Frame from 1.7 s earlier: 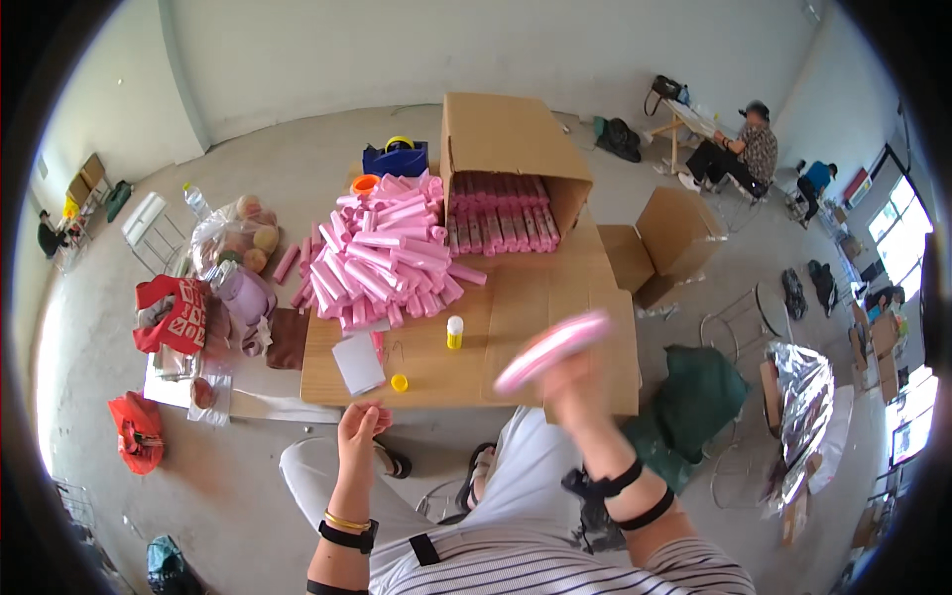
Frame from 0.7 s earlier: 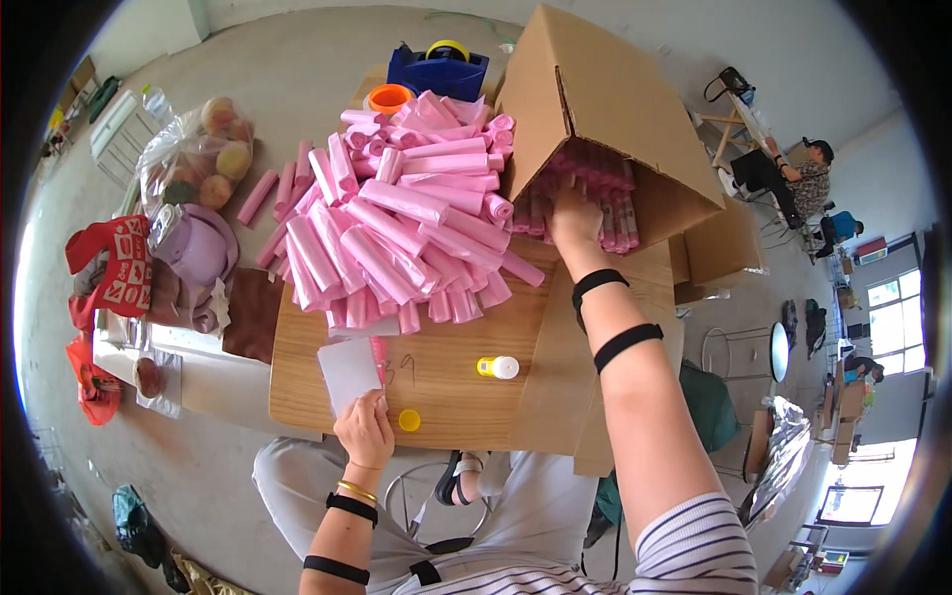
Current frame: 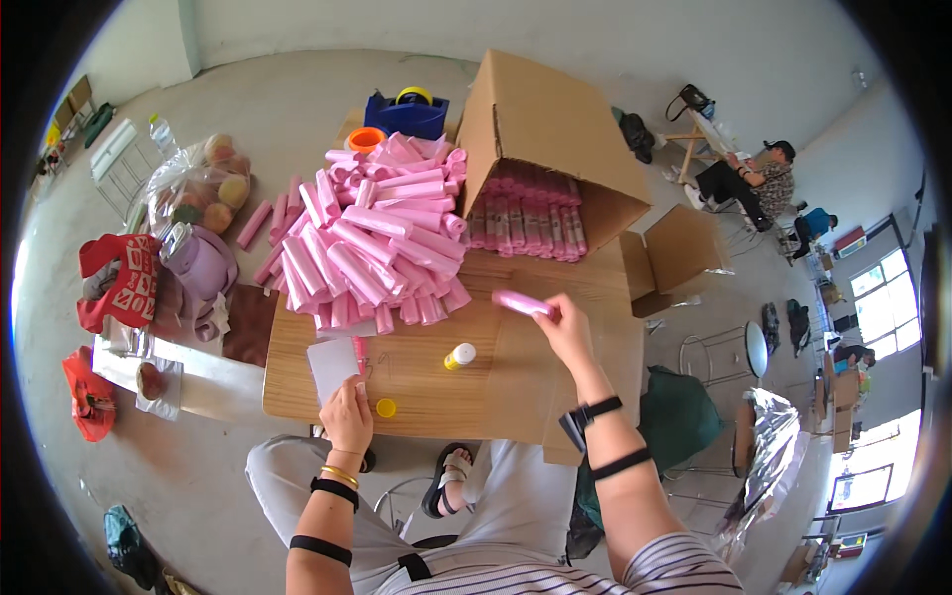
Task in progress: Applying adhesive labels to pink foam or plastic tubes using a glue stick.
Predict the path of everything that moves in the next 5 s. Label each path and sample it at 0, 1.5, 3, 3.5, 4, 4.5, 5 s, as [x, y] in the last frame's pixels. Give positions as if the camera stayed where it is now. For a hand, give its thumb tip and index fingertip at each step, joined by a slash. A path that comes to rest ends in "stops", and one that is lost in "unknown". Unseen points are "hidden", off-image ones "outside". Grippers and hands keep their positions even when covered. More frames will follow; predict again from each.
plain pink roll: [525, 305] outside [474, 538] [470, 421] [427, 378] [412, 373] [413, 379]
left hand: [358, 388]/[357, 377] outside/[470, 554] [428, 527]/[418, 517] [339, 425]/[324, 410] [345, 405]/[336, 373] [342, 395]/[338, 381] [336, 399]/[328, 388]
right hand: [533, 315]/[543, 310] [538, 591]/[538, 576] [490, 518]/[481, 506] [482, 422]/[483, 411] [440, 386]/[446, 376] [447, 399]/[447, 389] [424, 410]/[418, 409]

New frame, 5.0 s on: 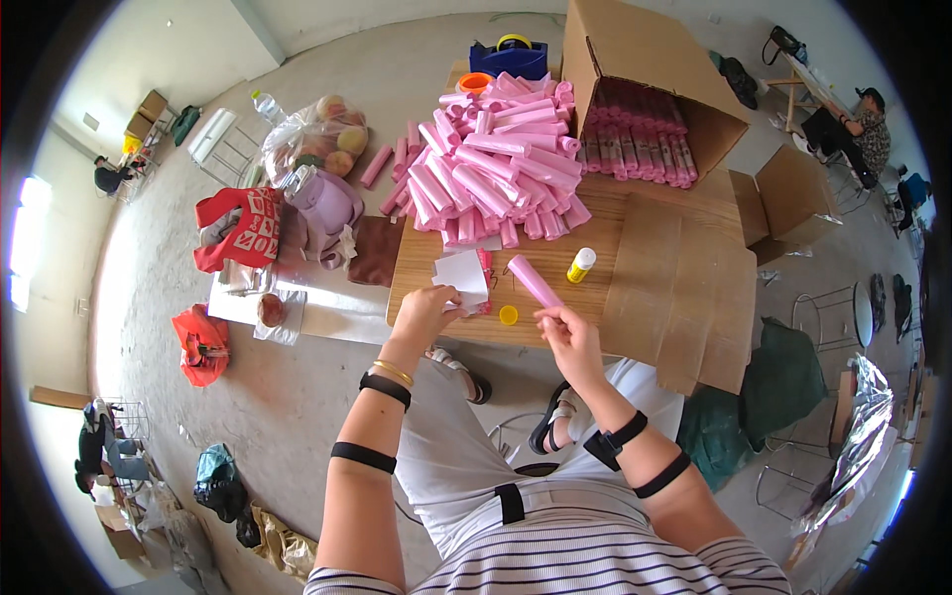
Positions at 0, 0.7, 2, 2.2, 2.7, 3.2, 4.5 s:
white paper label sheets: [461, 277] [457, 284] [458, 279] [458, 279] [458, 278] [455, 290] [634, 388]
left hand: [460, 312]/[453, 301] [436, 292]/[432, 285] [426, 295]/[426, 290] [424, 296]/[422, 291] [422, 299]/[419, 294] [443, 319]/[434, 308] [590, 375]/[589, 358]
right hand: [545, 319]/[540, 317] [516, 307]/[516, 305] [497, 277]/[505, 275] [497, 277]/[504, 278] [497, 279]/[505, 281] [507, 301]/[510, 294] [633, 378]/[630, 371]

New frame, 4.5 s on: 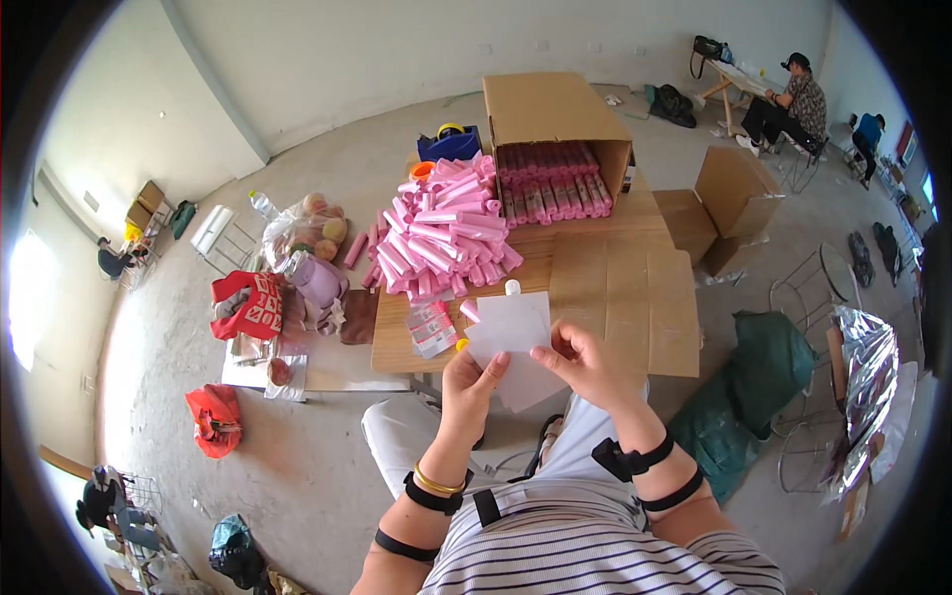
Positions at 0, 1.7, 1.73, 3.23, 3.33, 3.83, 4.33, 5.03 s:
white paper label sheets: [515, 342] [508, 365] [508, 366] [510, 360] [516, 359] [537, 371] [577, 380] [646, 355]
left hand: [503, 355]/[503, 346] [506, 378]/[501, 353] [505, 378]/[500, 353] [510, 372]/[502, 347] [515, 371]/[507, 346] [534, 379]/[530, 364] [568, 379]/[561, 367] [569, 384]/[560, 368]
right hand: [537, 351]/[541, 351] [546, 327]/[554, 324] [545, 330]/[554, 325] [545, 355]/[548, 335] [541, 359]/[540, 347] [556, 373]/[557, 372] [595, 376]/[596, 379] [662, 355]/[661, 358]

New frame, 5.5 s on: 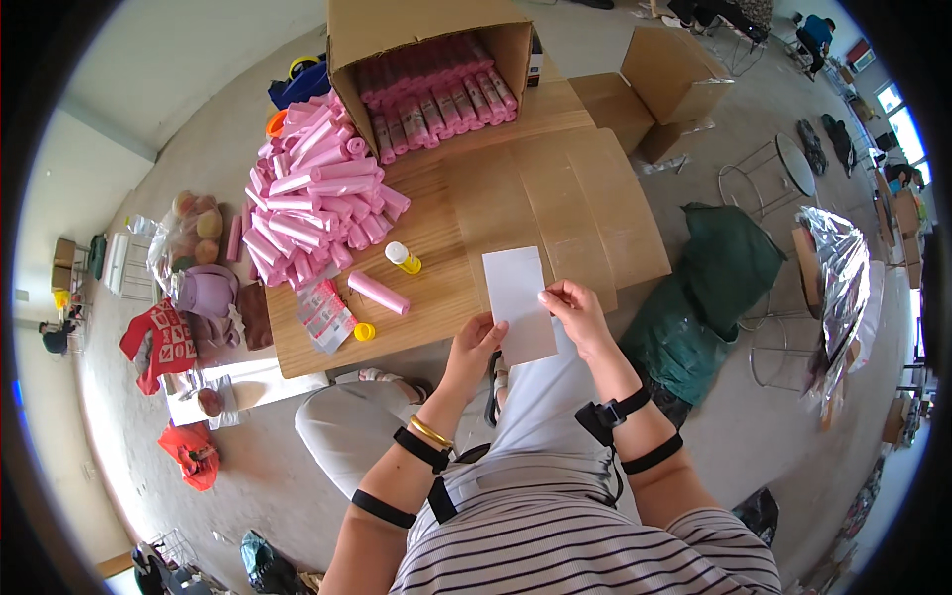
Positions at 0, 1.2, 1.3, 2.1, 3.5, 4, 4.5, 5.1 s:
white paper label sheets: [519, 303] [524, 323] [525, 321] [526, 297] [519, 292] stops
yellow glue stick: [403, 257] [403, 257] [403, 257] [403, 257] [555, 262] [533, 279] [519, 358] [574, 258]
left hand: [503, 323]/[503, 318] [516, 335]/[518, 329] [517, 337]/[518, 331] [517, 362]/[519, 313] [530, 357]/[520, 304] [539, 289]/[536, 278] [545, 363]/[550, 341] [545, 380]/[532, 337]
right hand: [541, 295]/[542, 296] [546, 311]/[548, 314] [547, 309]/[550, 312] [544, 286]/[551, 286] [568, 265]/[555, 265] [552, 294]/[542, 284] [575, 355]/[526, 360] [598, 250]/[590, 241]

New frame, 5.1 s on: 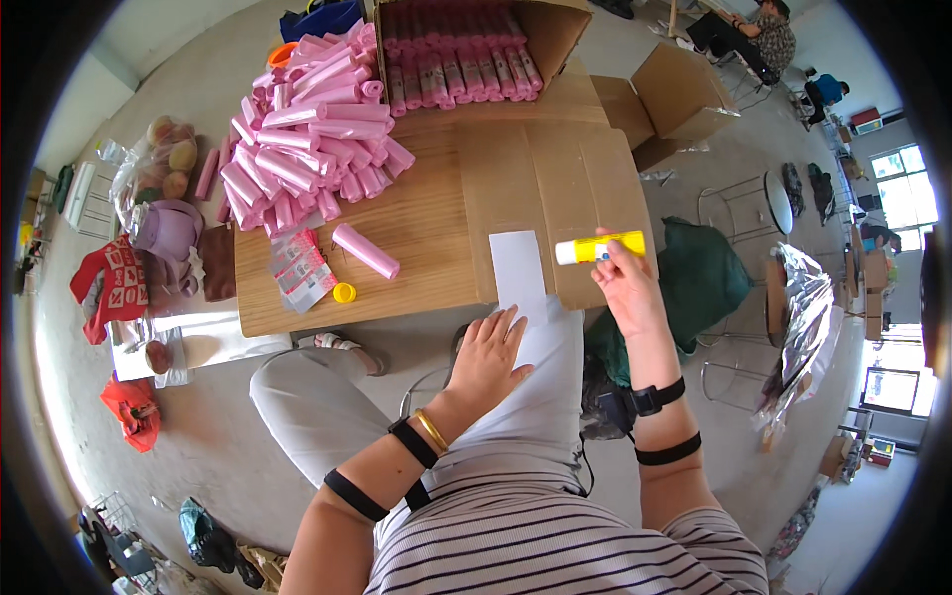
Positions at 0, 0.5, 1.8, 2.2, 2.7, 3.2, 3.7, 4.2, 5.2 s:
yellow glue stick: [599, 248] [541, 238] [504, 231] [509, 210] [529, 221] [551, 229] [536, 245] [521, 258] [557, 242]
left hand: [531, 366]/[523, 320] [531, 347]/[528, 294] [519, 336]/[522, 297] stops
right hand: [612, 244]/[603, 235] [541, 239]/[537, 230] [506, 241]/[505, 222] [503, 227]/[507, 212] [526, 229]/[532, 218] [536, 239]/[542, 228] [530, 250]/[535, 237] [519, 265]/[522, 251] [552, 249]/[556, 236]

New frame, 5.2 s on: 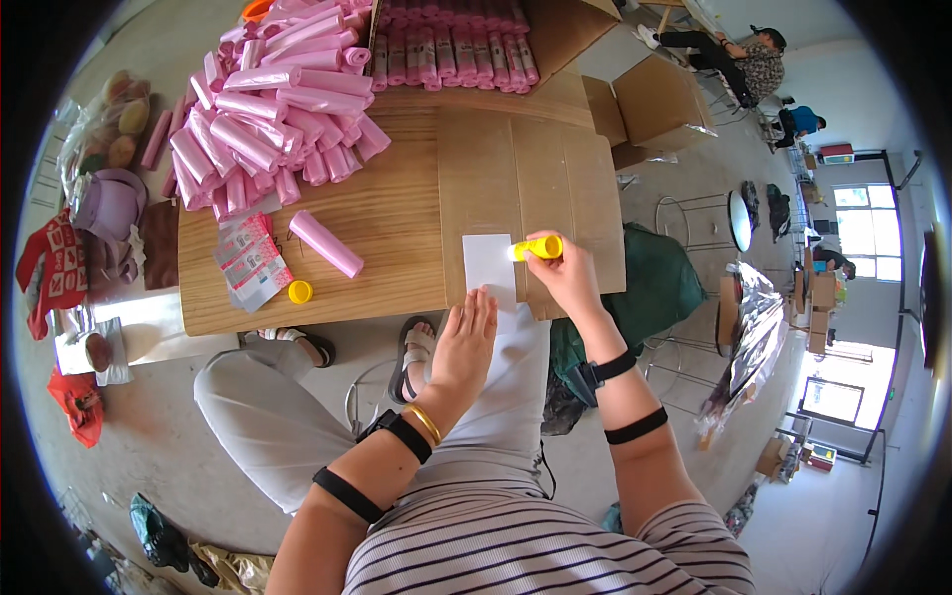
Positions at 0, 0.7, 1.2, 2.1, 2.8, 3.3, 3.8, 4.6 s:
yellow glue stick: [535, 250] [534, 225] [487, 240] [492, 267] [494, 279] [537, 262] [488, 240] [516, 256]
right hand: [527, 255]/[532, 241] [513, 231]/[522, 221] [482, 248]/[490, 235] [484, 275]/[491, 259] [487, 288]/[491, 268] [528, 267]/[533, 254] [481, 248]/[486, 234] [504, 267]/[510, 252]

